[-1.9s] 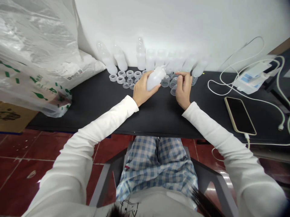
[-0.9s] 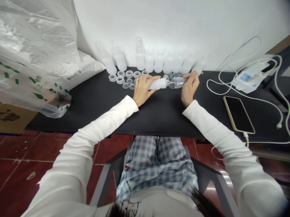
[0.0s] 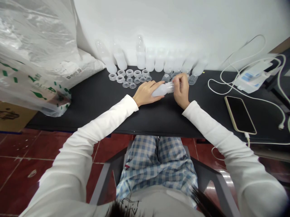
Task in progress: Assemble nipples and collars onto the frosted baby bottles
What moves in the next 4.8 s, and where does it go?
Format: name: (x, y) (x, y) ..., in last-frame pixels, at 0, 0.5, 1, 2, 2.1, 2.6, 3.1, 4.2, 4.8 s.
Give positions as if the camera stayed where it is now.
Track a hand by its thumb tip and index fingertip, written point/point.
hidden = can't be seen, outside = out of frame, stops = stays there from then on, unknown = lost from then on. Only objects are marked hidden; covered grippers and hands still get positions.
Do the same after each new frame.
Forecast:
right hand: (177, 78)/(174, 83) (175, 82)/(172, 84) (174, 78)/(169, 82) (171, 83)/(170, 83) (170, 82)/(170, 83) (170, 79)/(168, 79) (165, 85)/(168, 82) (165, 88)/(167, 82) (171, 77)/(168, 85)

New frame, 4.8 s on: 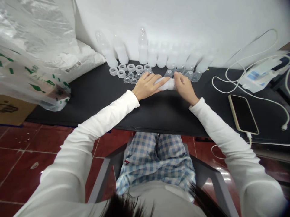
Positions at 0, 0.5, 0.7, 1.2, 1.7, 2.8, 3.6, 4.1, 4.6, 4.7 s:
frosted baby bottle with nipple and collar: (164, 84) (161, 88) (163, 87) (164, 87) (166, 84) (133, 46) (133, 51) stops
clear plastic bottle cap: (173, 84) (171, 86) (172, 85) (172, 85) (176, 83) (130, 34) stops
frosted baby bottle: (153, 55) (153, 55) (153, 55) (153, 55) (153, 55) (153, 55) (159, 49) (161, 72) stops
left hand: (163, 90)/(167, 78) (164, 94)/(164, 79) (164, 94)/(165, 79) (165, 92)/(166, 79) (165, 88)/(167, 76) (142, 45)/(132, 32) (163, 50)/(162, 48) (166, 73)/(162, 61) (143, 67)/(142, 66) (143, 70)/(141, 69)
right hand: (175, 73)/(170, 81) (170, 82)/(169, 81) (173, 79)/(171, 80) (176, 76)/(173, 81) (180, 76)/(175, 78) (174, 80)/(171, 88) (178, 77)/(174, 86) (178, 77)/(173, 85) (176, 78)/(172, 87) (176, 78)/(172, 87)

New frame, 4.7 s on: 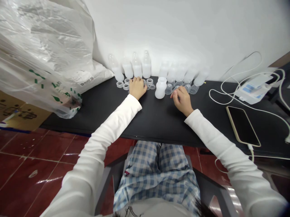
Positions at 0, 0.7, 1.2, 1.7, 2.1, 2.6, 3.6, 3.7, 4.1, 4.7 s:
translucent screw collar ring: hidden hidden hidden (134, 74) (124, 77) (132, 81) (152, 90) (151, 89) (151, 88) (153, 88)
clear silicone nipple: (138, 92) (138, 92) (138, 92) (138, 92) (138, 92) (137, 93) (159, 94) (160, 93) (156, 92) (157, 94)
left hand: (145, 83)/(144, 82) (144, 84)/(143, 82) (144, 84)/(144, 83) (137, 70)/(135, 73) (110, 70)/(118, 74) unknown
right hand: (174, 91)/(172, 98) (172, 93)/(171, 99) (171, 93)/(171, 99) (170, 94)/(169, 101) (149, 99)/(145, 96) (138, 93)/(137, 91) (162, 90)/(162, 87) (163, 89)/(165, 87) (158, 95)/(157, 89) (163, 92)/(160, 92)

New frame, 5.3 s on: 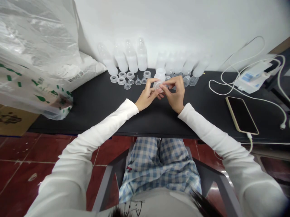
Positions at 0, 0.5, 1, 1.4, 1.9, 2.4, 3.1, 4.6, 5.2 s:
left hand: (161, 90)/(159, 81) (157, 85)/(156, 82) (159, 85)/(158, 84) (158, 86)/(157, 83) (159, 87)/(157, 82) (156, 85)/(155, 82) (157, 86)/(156, 84) stops
right hand: (160, 85)/(163, 83) (159, 85)/(160, 83) stops

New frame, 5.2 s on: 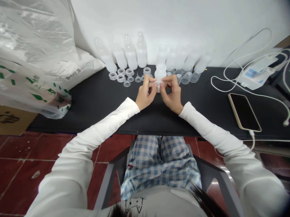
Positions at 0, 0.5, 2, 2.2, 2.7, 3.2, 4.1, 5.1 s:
frosted baby bottle: (160, 73) (160, 73) (160, 73) (160, 73) (161, 76) (160, 81) stops
translucent screw collar ring: (159, 84) (158, 85) (156, 85) (163, 76) (173, 68) (170, 73) (171, 76) (171, 78)
clear silicone nipple: (159, 86) (159, 87) (156, 84) (165, 75) (176, 66) (174, 70) (176, 73) (176, 76)
left hand: (157, 85)/(156, 80) (158, 86)/(156, 82) (157, 85)/(154, 76) (155, 82)/(152, 73) (162, 84)/(158, 72) (163, 88)/(161, 79) (162, 88)/(160, 75) (162, 89)/(162, 76)
right hand: (161, 86)/(161, 82) (159, 86)/(161, 83) (158, 85)/(157, 82) (167, 76)/(164, 74) (177, 67)/(175, 65) (178, 70)/(170, 66) (170, 74)/(173, 74) (170, 72)/(174, 77)

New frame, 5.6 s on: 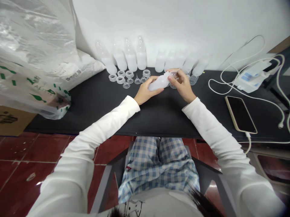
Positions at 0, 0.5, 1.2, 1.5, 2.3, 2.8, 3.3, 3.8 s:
frosted baby bottle: (158, 83) (161, 85) (159, 83) (158, 82) (150, 79) (148, 79) (150, 84) (152, 85)
translucent screw collar ring: (168, 78) (170, 81) (168, 78) (167, 78) (157, 77) (156, 78) (159, 83) (161, 83)
clear silicone nipple: (173, 75) (174, 79) (173, 77) (172, 76) (162, 76) (162, 77) (165, 83) (166, 82)
clear plastic bottle cap: hidden hidden hidden hidden (164, 84) (166, 76) (165, 83) (167, 82)
left hand: (163, 90)/(160, 79) (162, 89)/(162, 76) (162, 90)/(160, 77) (161, 87)/(158, 75) (151, 84)/(149, 73) (149, 82)/(148, 72) (151, 88)/(154, 76) (155, 93)/(156, 80)
right hand: (168, 77)/(168, 73) (170, 72)/(172, 78) (168, 78)/(167, 74) (166, 78)/(166, 74) (161, 84)/(165, 77) (168, 79)/(166, 70) (163, 88)/(166, 81) (164, 87)/(162, 79)

